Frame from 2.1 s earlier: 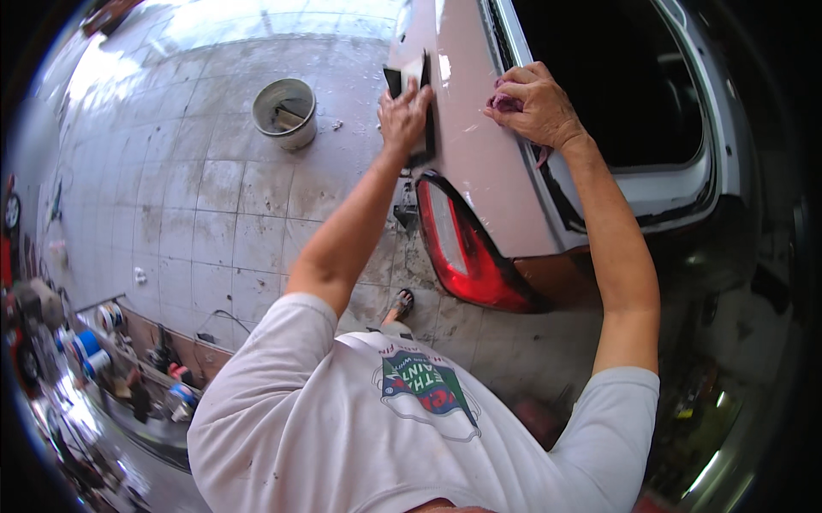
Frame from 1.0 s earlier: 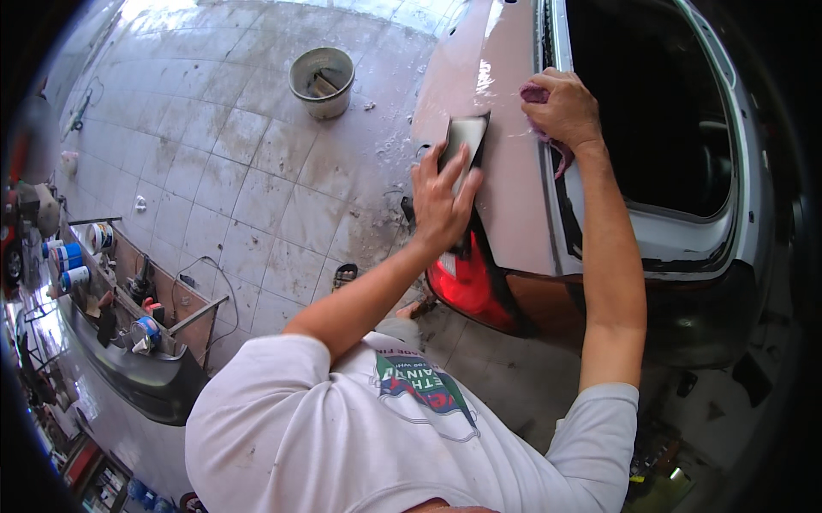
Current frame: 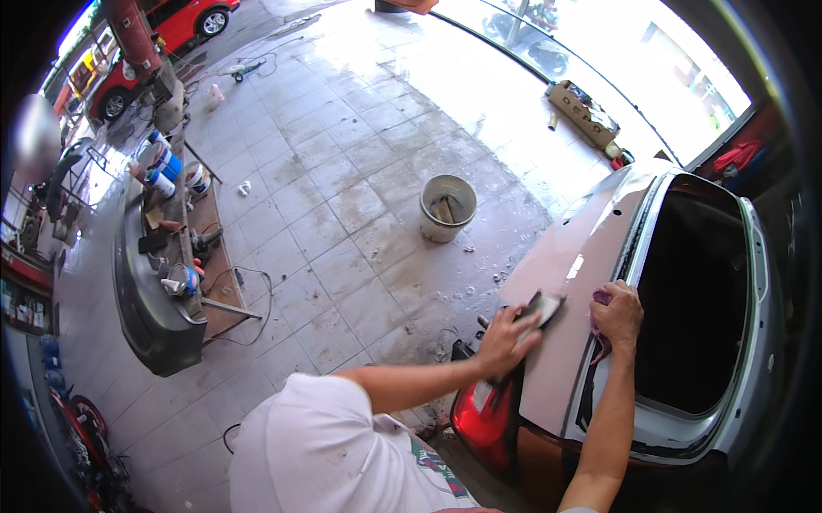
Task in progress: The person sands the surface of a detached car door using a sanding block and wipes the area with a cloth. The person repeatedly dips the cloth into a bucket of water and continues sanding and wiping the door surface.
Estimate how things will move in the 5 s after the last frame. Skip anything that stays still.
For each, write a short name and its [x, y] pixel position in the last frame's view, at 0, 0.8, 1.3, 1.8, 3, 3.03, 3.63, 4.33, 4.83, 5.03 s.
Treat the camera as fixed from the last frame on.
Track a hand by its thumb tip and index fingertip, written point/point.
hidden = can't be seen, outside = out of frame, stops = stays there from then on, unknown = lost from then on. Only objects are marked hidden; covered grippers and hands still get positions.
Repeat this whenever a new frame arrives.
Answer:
white sanding block with black sandpaper: [524, 331] [532, 321] [535, 330] [528, 340] [548, 275] [544, 272] [537, 314] [483, 310] [522, 289] [515, 289]
left hand: [536, 337]/[537, 312] [546, 328]/[547, 304] [546, 340]/[548, 315] [534, 350]/[539, 324] [562, 266]/[557, 256] [559, 271]/[554, 259] [554, 309]/[551, 290] [500, 295]/[498, 286] [540, 286]/[533, 266] [534, 289]/[531, 272]

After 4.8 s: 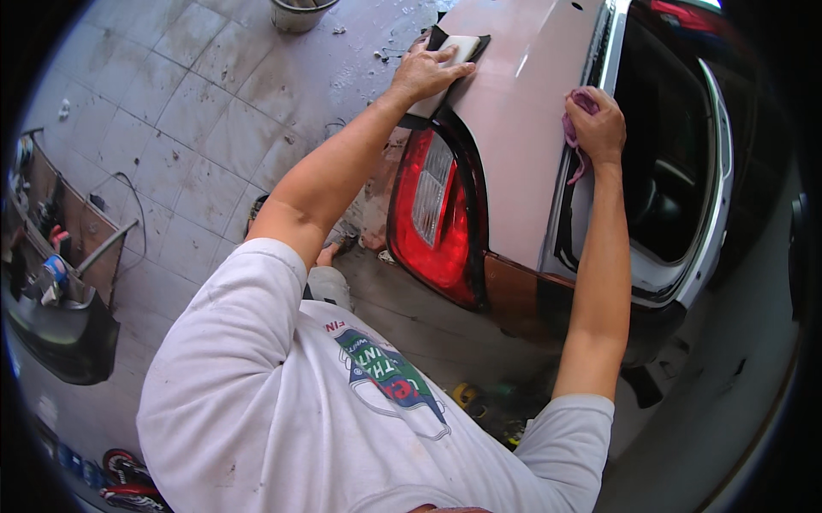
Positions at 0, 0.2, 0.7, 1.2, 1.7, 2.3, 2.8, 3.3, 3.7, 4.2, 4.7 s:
white sanding block with black sandpaper: [441, 74] [433, 75] [452, 88] [469, 99] [471, 137] [481, 113] [471, 72] [467, 48] [475, 66] [464, 63] [439, 70]
purple cloth: [578, 115] [572, 102] [556, 96] [565, 102] [571, 110] [574, 109] [573, 103] [572, 99] [577, 106] [578, 106] [570, 100]
left hand: [469, 72]/[453, 47] [462, 75]/[453, 54] [472, 85]/[469, 71] [487, 93]/[478, 73] [492, 125]/[484, 101] [501, 116]/[492, 88] [496, 76]/[484, 60] [493, 46]/[480, 38] [499, 63]/[485, 50] [493, 67]/[479, 50] [464, 59]/[454, 47]
right hand: [568, 96]/[575, 92] [563, 89]/[571, 81] [552, 85]/[560, 73] [559, 90]/[566, 79] [565, 95]/[571, 87] [566, 93]/[571, 87] [564, 93]/[571, 85] [566, 93]/[571, 85] [567, 94]/[573, 88] [568, 94]/[575, 89] [562, 86]/[568, 82]

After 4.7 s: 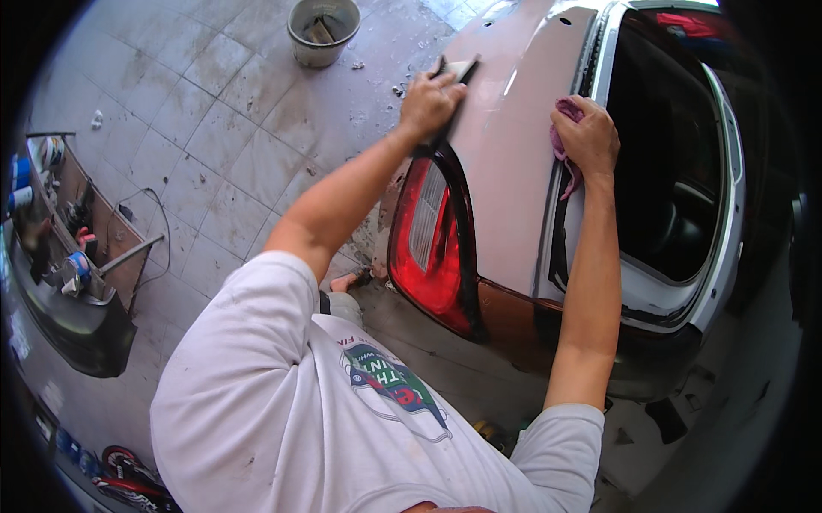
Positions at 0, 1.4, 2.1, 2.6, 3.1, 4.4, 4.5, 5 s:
white sanding block with black sandpaper: [442, 103] [569, 76] [563, 83] [565, 86] [475, 85] [457, 110] [461, 102] [459, 138]
purple cloth: [565, 123] [558, 120] [557, 130] [556, 134] [557, 138] [570, 140] [569, 139] [578, 154]
left hand: [464, 91]/[456, 80] [462, 195]/[463, 145] [528, 129]/[530, 81] [579, 140]/[601, 76] [490, 87]/[486, 63] [485, 108]/[473, 88] [485, 101]/[475, 78] [469, 152]/[484, 122]
right hand: [555, 109]/[563, 105] [596, 92]/[589, 79] [593, 91]/[581, 86] [588, 87]/[571, 83] [557, 90]/[562, 106] [563, 105]/[570, 117] [565, 101]/[572, 115] [572, 115]/[579, 128]

